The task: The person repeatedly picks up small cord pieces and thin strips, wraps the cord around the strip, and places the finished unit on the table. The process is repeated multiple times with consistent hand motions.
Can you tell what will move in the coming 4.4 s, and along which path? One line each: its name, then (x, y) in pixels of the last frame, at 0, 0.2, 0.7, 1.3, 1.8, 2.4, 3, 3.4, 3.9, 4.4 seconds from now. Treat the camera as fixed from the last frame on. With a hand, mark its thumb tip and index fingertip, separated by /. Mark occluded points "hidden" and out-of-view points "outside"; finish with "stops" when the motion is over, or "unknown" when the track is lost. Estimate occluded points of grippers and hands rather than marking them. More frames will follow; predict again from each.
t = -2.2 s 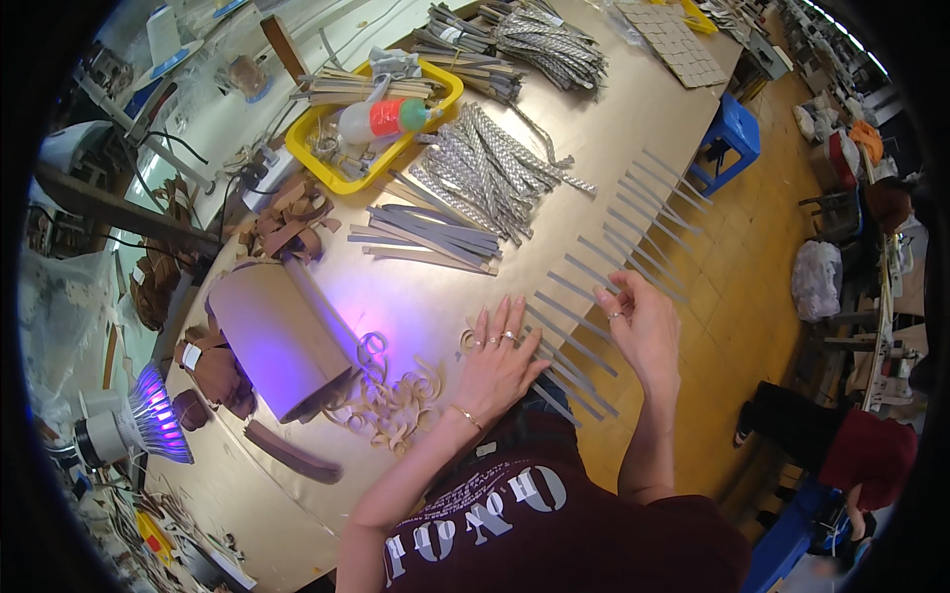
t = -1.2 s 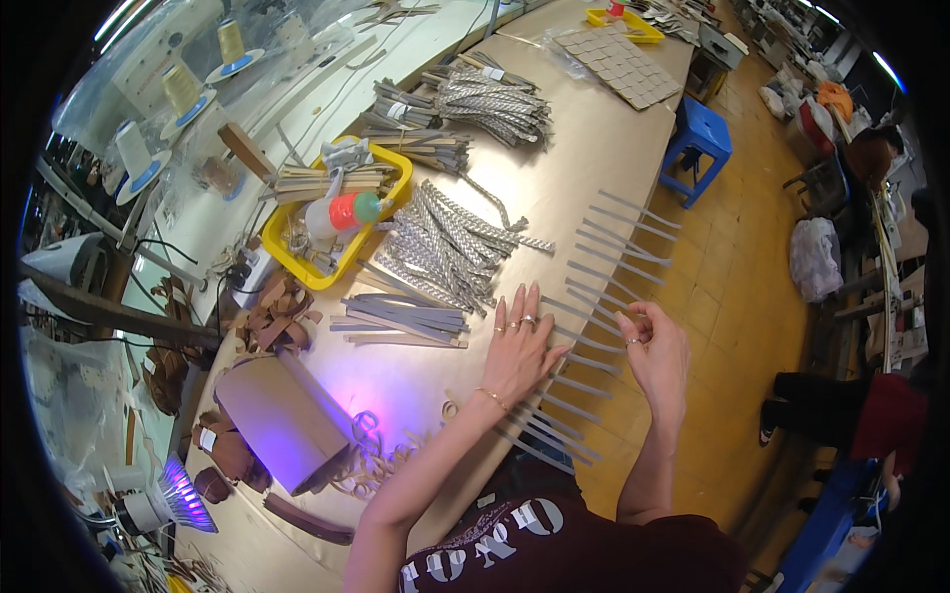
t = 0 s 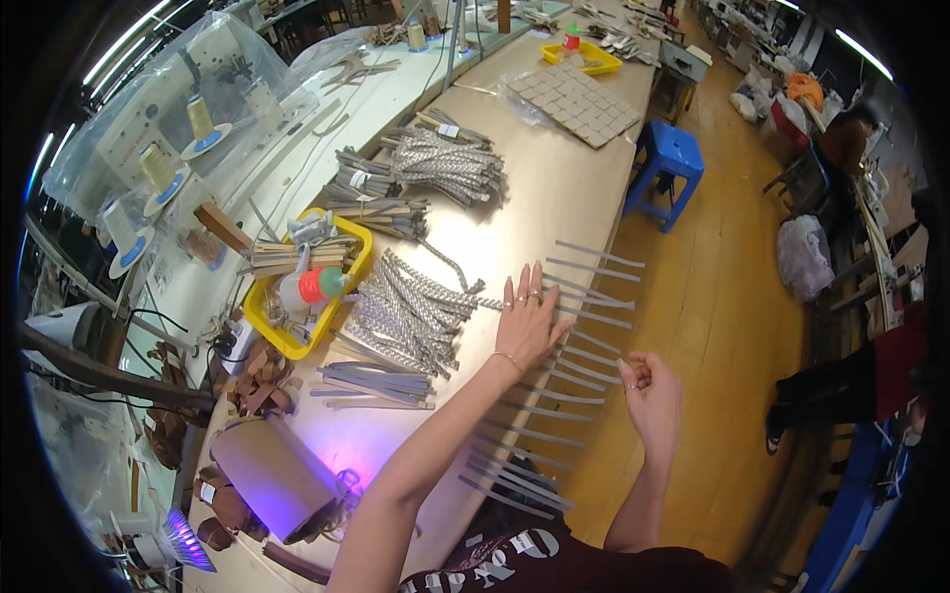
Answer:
thin gray strip: hidden hidden hidden (367, 368) (353, 426) (308, 483) (316, 483) (328, 484) (350, 459) (359, 464)
left hand: (569, 319)/(548, 290) (571, 304)/(551, 277) (597, 315)/(583, 266) (403, 500)/(394, 490) (332, 459)/(312, 443) (338, 488)/(316, 489) (342, 486)/(324, 484) (340, 490)/(334, 482) (323, 461)/(318, 457) (333, 493)/(329, 489)
right hand: (622, 364)/(632, 361) (635, 364)/(645, 361) (624, 359)/(631, 354) (367, 377)/(375, 354) (354, 424)/(363, 411) (337, 496)/(330, 488) (343, 484)/(339, 480) (349, 485)/(341, 477) (435, 448)/(415, 420) (382, 430)/(377, 418)

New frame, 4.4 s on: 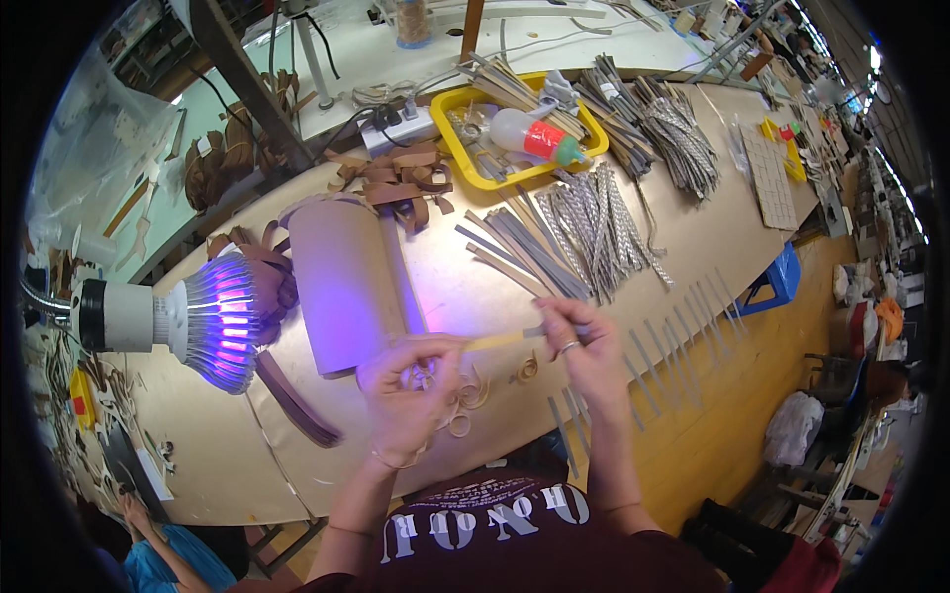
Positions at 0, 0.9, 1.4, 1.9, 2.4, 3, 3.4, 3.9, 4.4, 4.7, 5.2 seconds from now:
thin gray strip: (508, 338) (593, 418) (583, 423) (617, 386) (620, 390) hidden hidden hidden hidden hidden hidden
thin gray strip: hidden hidden hidden hidden hidden (549, 261) (491, 315) (497, 378) (512, 377) (509, 369) (498, 358)
curled tan backing paper: (484, 344) (449, 290) stops
left hand: (452, 353)/(451, 347) (508, 360)/(515, 335) (560, 402)/(564, 383) (485, 370)/(488, 346) (472, 381)/(473, 362) (471, 390)/(472, 371) (476, 328)/(466, 286) (470, 355)/(486, 313) (484, 366)/(506, 325) (482, 361)/(504, 321) (509, 378)/(494, 319)
right hand: (542, 317)/(536, 303) (579, 424)/(588, 395) (576, 403)/(573, 402) (612, 362)/(621, 378) (652, 367)/(669, 395) (572, 291)/(583, 296) (550, 372)/(553, 370) (516, 394)/(508, 384) (516, 383)/(513, 377) (517, 376)/(512, 373) (516, 366)/(514, 363)

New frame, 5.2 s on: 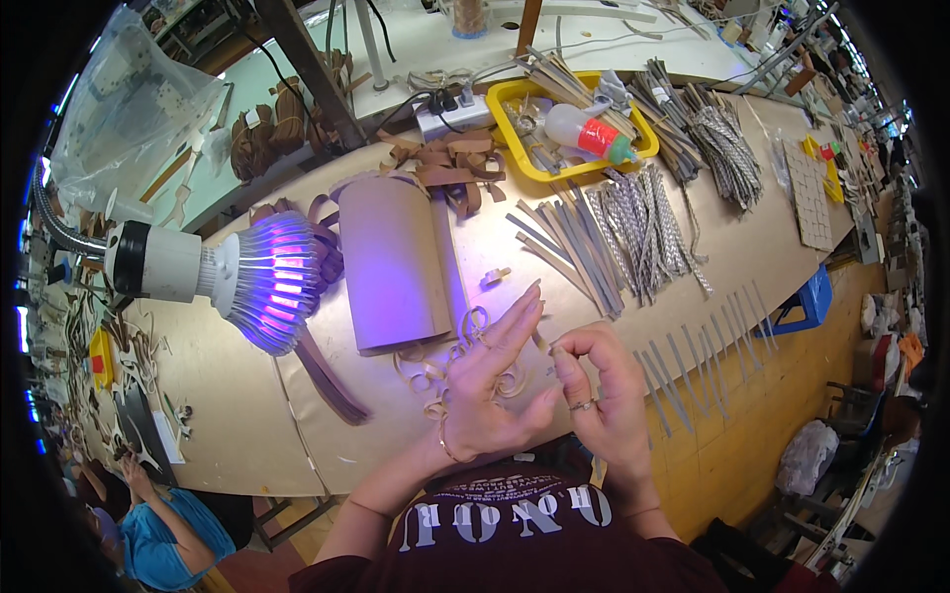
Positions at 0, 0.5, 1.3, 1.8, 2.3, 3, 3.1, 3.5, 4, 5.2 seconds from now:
thin gray strip: (545, 345) (569, 369) (711, 387) (664, 397) (647, 352) (643, 379) (687, 368) (685, 367) (682, 372) hidden
curled tan backing paper: hidden hidden (383, 382) (473, 274) stops
left hand: (553, 366)/(545, 305) (495, 355)/(514, 319) (365, 352)/(378, 333) (558, 394)/(571, 342) (545, 375)/(553, 351) (569, 383)/(580, 360) (553, 374)/(563, 346) (523, 386)/(527, 359) (508, 382)/(508, 353) (552, 321)/(551, 289)
right hand: (561, 354)/(560, 351) (591, 371)/(583, 362) (798, 379)/(780, 387) (731, 380)/(711, 394) (696, 354)/(677, 361) (632, 374)/(640, 378) (684, 349)/(681, 367) (680, 350)/(682, 376) (720, 383)/(736, 400) (618, 296)/(612, 291)

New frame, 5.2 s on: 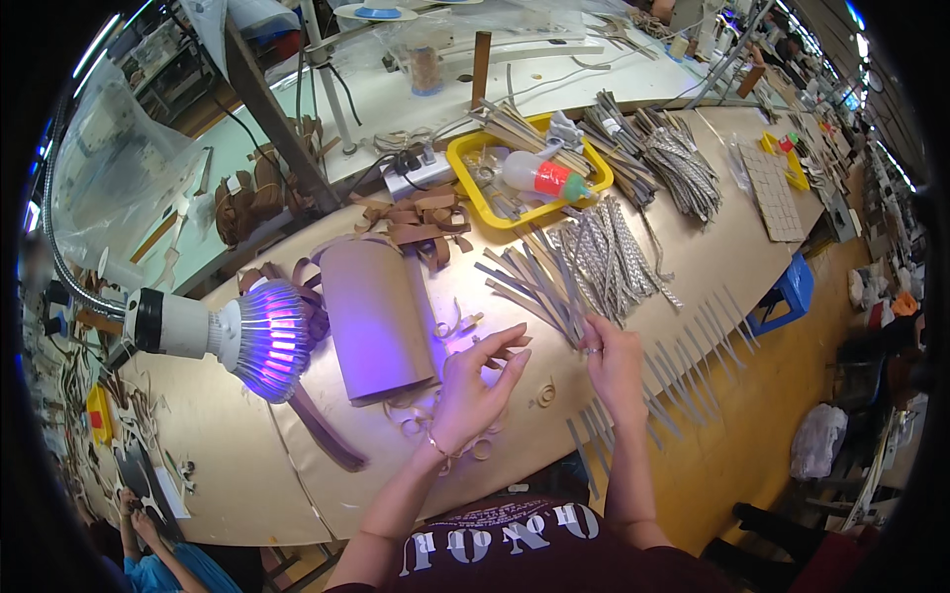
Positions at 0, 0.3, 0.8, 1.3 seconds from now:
thin gray strip: (567, 289) (523, 346) (517, 363) (526, 379)
left hand: (525, 357)/(521, 327) (493, 342)/(487, 309) (513, 381)/(525, 359) (517, 387)/(532, 361)
right hand: (587, 325)/(582, 321) (555, 367)/(549, 369) (538, 404)/(537, 391) (540, 398)/(540, 390)

